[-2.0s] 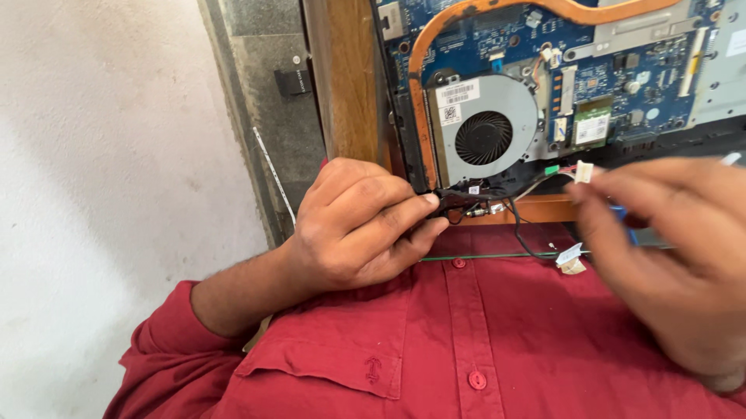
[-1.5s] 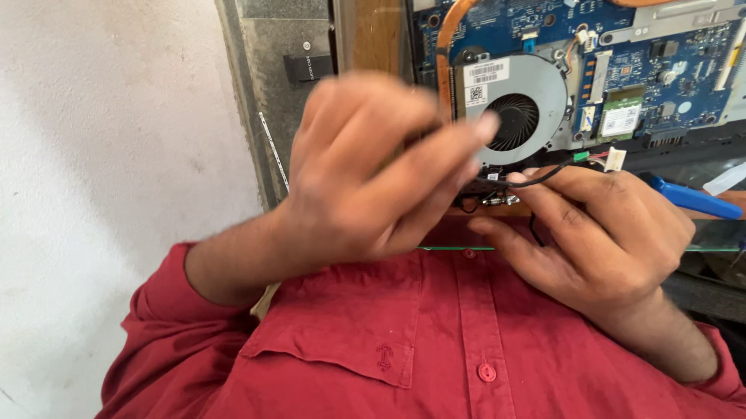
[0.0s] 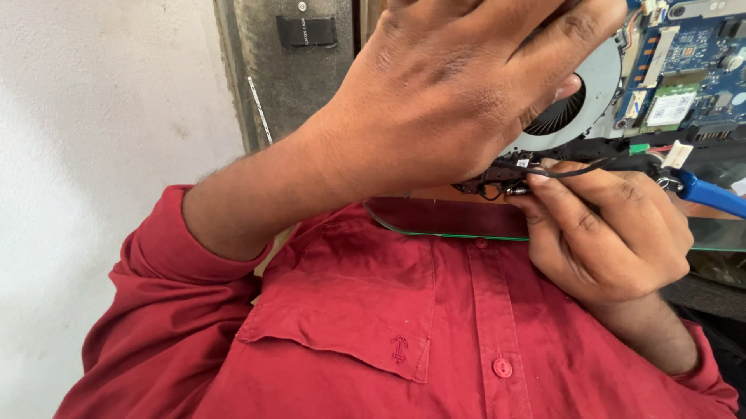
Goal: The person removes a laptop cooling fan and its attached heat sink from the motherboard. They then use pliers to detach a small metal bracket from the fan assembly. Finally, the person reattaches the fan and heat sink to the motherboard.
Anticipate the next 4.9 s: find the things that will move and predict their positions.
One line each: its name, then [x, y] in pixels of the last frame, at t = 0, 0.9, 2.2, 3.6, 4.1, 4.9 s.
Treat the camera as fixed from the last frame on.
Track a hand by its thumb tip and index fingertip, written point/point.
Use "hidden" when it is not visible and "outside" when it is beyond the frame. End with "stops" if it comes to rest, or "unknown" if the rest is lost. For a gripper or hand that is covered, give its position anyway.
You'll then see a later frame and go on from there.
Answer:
silver laptop cooling fan: [571, 102] [566, 105] [558, 127] [580, 113] [583, 125] [612, 117]
black cable with green tag and white connector: [600, 164] [597, 160] [581, 200] [568, 202] [561, 196] [560, 209]
left hand: [524, 84]/[592, 12] [529, 73]/[587, 30] [542, 91]/[540, 54] [587, 55]/[591, 31] [590, 55]/[595, 38] [611, 41]/[625, 17]
right hand: [526, 177]/[538, 167] [512, 182]/[534, 170] [567, 181]/[580, 156] [574, 179]/[596, 181] [571, 181]/[595, 180] [563, 191]/[595, 202]

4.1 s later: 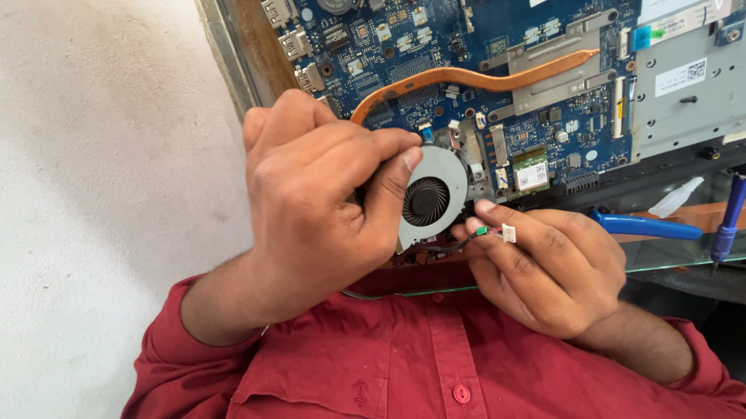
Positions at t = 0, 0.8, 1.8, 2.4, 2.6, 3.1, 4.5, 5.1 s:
silver laptop cooling fan: [429, 198] [440, 190] [442, 188] [446, 180] [446, 178] [445, 177] [442, 180] [452, 178]
black cable with green tag and white connector: [466, 240] [472, 249] [500, 230] [504, 208] [508, 219] [500, 242] [496, 233] [507, 224]
left hand: [414, 152]/[407, 145] [421, 143]/[415, 132] [428, 144]/[415, 133] [419, 196]/[371, 149] [438, 228]/[384, 141] [418, 234]/[393, 128] [438, 257]/[397, 160] [417, 240]/[386, 200]
right hand: [477, 224]/[484, 224] [475, 233]/[495, 240] [484, 213]/[481, 206] [484, 201]/[482, 198] [481, 207]/[478, 205] [477, 205]/[478, 203] [481, 216]/[473, 207] [467, 215]/[468, 189]

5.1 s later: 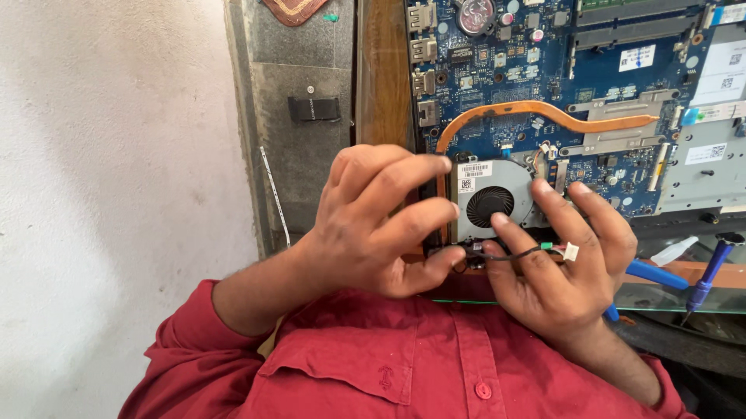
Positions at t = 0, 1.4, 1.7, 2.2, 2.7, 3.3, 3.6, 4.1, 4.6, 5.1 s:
silver laptop cooling fan: [493, 201] [497, 200] [496, 200] [494, 201] [495, 203] [572, 230] [617, 269] [466, 189] [455, 215] [447, 208]
left hand: [458, 250]/[444, 208] [457, 231]/[446, 207] [460, 229]/[454, 190] [455, 231]/[461, 190] [451, 251]/[476, 198] [568, 274]/[660, 283] [624, 260]/outside [462, 232]/[335, 152] [454, 263]/[412, 207] [428, 246]/[428, 195]
right hand: [490, 237]/[498, 215] [502, 234]/[510, 224] [499, 233]/[505, 220] [498, 230]/[520, 218] [510, 227]/[517, 218] [517, 238]/[535, 230] [523, 221]/[536, 225] [528, 236]/[525, 227] [473, 266]/[488, 240] [475, 278]/[486, 240]

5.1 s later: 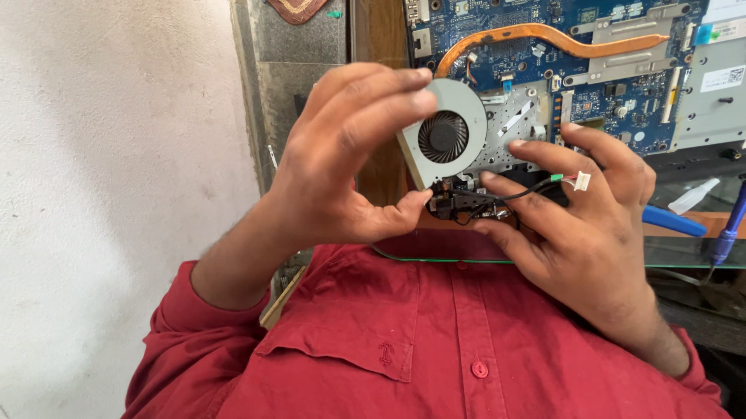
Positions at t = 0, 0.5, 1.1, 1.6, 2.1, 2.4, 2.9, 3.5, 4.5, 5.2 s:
silver laptop cooling fan: [443, 132] [458, 118] [481, 114] [500, 128] [559, 155] [566, 152] [527, 151] [510, 155] [514, 154] [515, 160]
black cable with green tag and white connector: [536, 187] [527, 188] [533, 185] [556, 203] stops
left hand: [426, 185]/[419, 103] [444, 174]/[420, 100] [462, 183]/[434, 108] [476, 198]/[434, 106] [512, 221]/[481, 72] [428, 139]/[420, 64] [467, 141]/[449, 92] [472, 153]/[454, 90] [483, 154]/[466, 99] [487, 156]/[458, 118]
right hand: [479, 228]/[489, 184] [481, 220]/[493, 183] [501, 224]/[497, 224] [558, 216]/[596, 195] [586, 188]/[596, 82] [604, 182]/[595, 87] [555, 203]/[528, 118] [534, 209]/[520, 119] [530, 208]/[560, 75] [539, 214]/[554, 127]

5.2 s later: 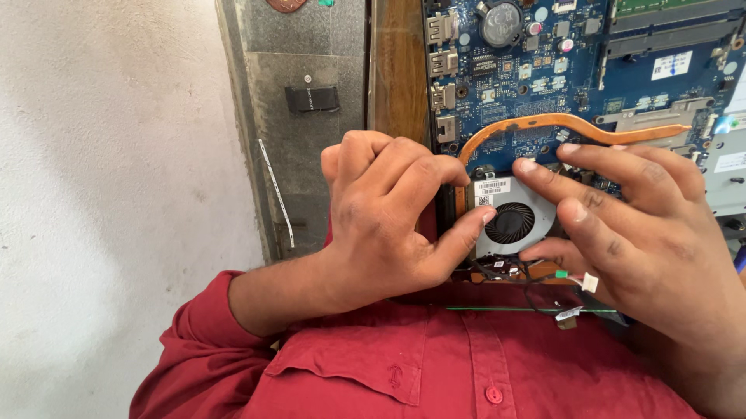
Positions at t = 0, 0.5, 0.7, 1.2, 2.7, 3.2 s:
silver laptop cooling fan: [512, 216] [511, 216] [510, 215] [509, 213] [501, 204] [494, 197]
black cable with green tag and white connector: [544, 277] [544, 277] [544, 277] [544, 277] [544, 277] [532, 251]
left hand: [486, 212]/[461, 181] [485, 208]/[467, 186] [482, 206]/[465, 185] [483, 206]/[456, 180] [476, 195]/[454, 175] [467, 186]/[447, 170]
right hand: [532, 257]/[547, 192] [524, 255]/[558, 194] [522, 253]/[540, 186] [514, 252]/[592, 176] [558, 235]/[665, 183] [492, 259]/[514, 248]

